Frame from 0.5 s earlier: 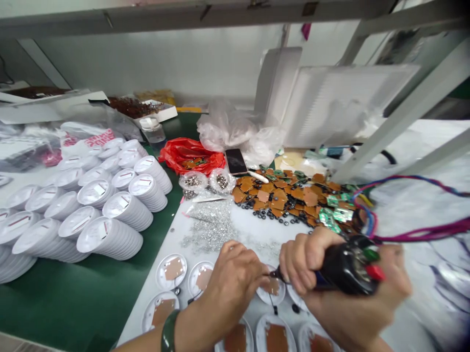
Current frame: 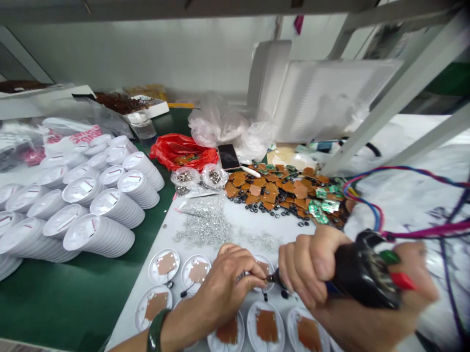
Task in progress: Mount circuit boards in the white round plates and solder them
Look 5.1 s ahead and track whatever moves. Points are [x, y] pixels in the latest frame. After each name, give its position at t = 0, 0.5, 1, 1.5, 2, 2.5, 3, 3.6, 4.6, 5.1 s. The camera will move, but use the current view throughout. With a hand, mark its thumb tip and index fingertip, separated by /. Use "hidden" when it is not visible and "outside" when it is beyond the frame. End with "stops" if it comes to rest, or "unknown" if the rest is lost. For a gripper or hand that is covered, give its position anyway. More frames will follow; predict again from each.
black and blue corded electric screwdriver: [347, 272] [359, 311] [323, 334] [343, 330] [279, 230] [295, 236] [301, 232] [336, 260] [287, 314] [352, 249]
left hand: [266, 281]/[263, 285] [271, 313]/[276, 324] [270, 339]/[266, 350] [267, 337]/[268, 339] [257, 313]/[261, 318] [258, 256]/[257, 254] [259, 250]/[257, 255] [264, 267]/[266, 273] [264, 335]/[260, 339] unknown
right hand: [443, 245]/[338, 284] [439, 295]/[332, 326] [344, 310]/[307, 345] [397, 312]/[316, 344] [305, 206]/[270, 230] [341, 207]/[286, 236] [348, 204]/[289, 232] [421, 226]/[322, 262] [287, 285]/[260, 333] [413, 225]/[335, 249]

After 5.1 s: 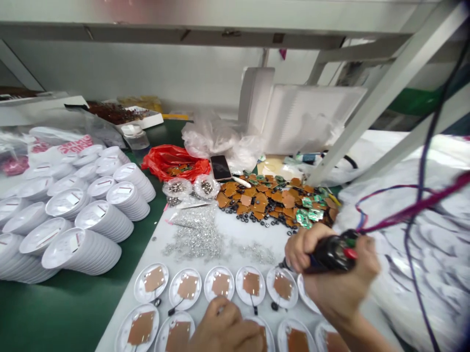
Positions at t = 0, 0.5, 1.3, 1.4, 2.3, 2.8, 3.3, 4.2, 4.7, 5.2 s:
black and blue corded electric screwdriver: [327, 255] [288, 243] [334, 265] [356, 279] [377, 342] [401, 340] [340, 254] [417, 287] [431, 314] outside
right hand: [372, 232]/[313, 256] [310, 221]/[275, 244] [382, 233]/[326, 268] [413, 245]/[349, 284] [408, 317]/[351, 344] [437, 313]/[365, 349] [372, 236]/[325, 253] outside/[408, 291] outside/[427, 324] [402, 319]/outside

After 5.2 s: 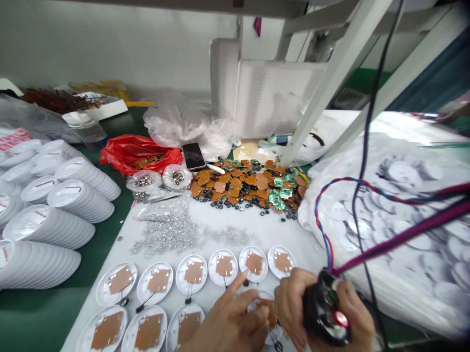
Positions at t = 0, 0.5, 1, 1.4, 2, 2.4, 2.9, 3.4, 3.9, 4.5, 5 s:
black and blue corded electric screwdriver: [322, 311] [298, 260] [282, 225] [283, 225] [302, 223] [316, 225] [329, 240] [333, 240] [356, 269] [299, 287] [334, 268]
left hand: [268, 316]/[269, 328] [267, 317]/[269, 329] [271, 314]/[268, 317] [254, 263]/[263, 269] [260, 241]/[260, 245] [255, 241]/[258, 245] [244, 240]/[245, 243] [265, 265]/[261, 263] [272, 286]/[271, 283] [270, 323]/[264, 326] unknown

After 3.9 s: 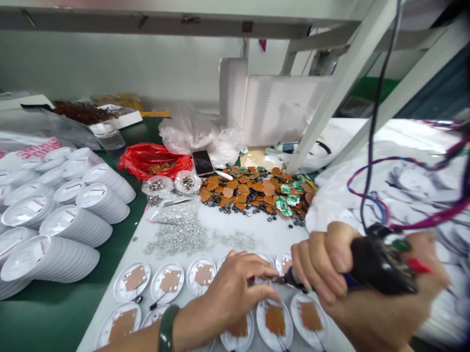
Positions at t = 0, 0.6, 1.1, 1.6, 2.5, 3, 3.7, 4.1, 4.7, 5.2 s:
black and blue corded electric screwdriver: [360, 268] [308, 289] [341, 269] [292, 229] [310, 229] [333, 233] [344, 246] [351, 248] [396, 303] [379, 298]
left hand: [281, 291]/[280, 288] [279, 330]/[273, 333] unknown
right hand: [433, 227]/[354, 273] [326, 263]/[288, 299] [390, 243]/[319, 273] [313, 209]/[278, 230] [352, 204]/[299, 230] [383, 202]/[328, 234] [400, 213]/[339, 246] [404, 214]/[343, 250] [441, 278]/[368, 305] [397, 270]/[349, 301]

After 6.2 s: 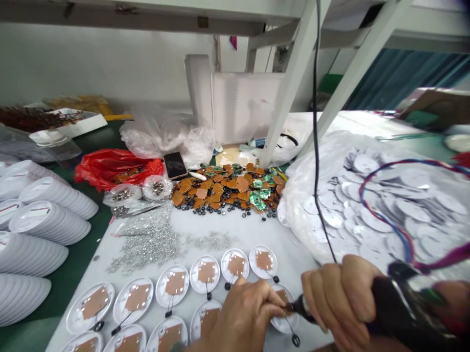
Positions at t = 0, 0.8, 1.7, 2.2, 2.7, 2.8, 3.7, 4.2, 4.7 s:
black and blue corded electric screwdriver: [382, 309] [335, 300] [291, 242] [271, 234] [302, 242] [307, 242] [300, 271] [323, 278] [241, 201]
left hand: [281, 307]/[285, 318] [281, 326]/[280, 320] [277, 323]/[278, 322] [241, 261]/[245, 259] [256, 271]/[251, 274] [259, 278]/[256, 279] [286, 328]/[278, 320] [279, 325]/[273, 320] [275, 314]/[268, 312]
right hand: [451, 277]/[376, 320] [359, 273]/[314, 311] [330, 219]/[282, 246] [296, 206]/[256, 237] [349, 201]/[295, 248] [351, 202]/[301, 253] [308, 242]/[281, 280] [349, 246]/[298, 283] [234, 195]/[237, 198]

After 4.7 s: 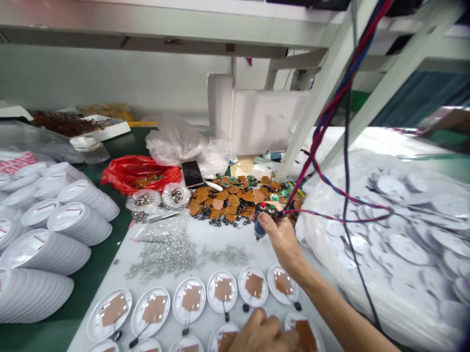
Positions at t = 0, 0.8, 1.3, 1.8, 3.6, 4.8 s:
black and blue corded electric screwdriver: [266, 218] [237, 227] stops
small black ring on a wire: [297, 306] [297, 306] [292, 296] hidden [279, 293] [279, 293]
left hand: [297, 346]/[288, 342] [237, 257]/[248, 251] [276, 297]/[295, 272] [274, 290]/[292, 271] [296, 350]/[311, 333] unknown
right hand: [260, 211]/[259, 214] [309, 294]/[296, 302] [292, 293]/[286, 294] [281, 290]/[275, 296] unknown

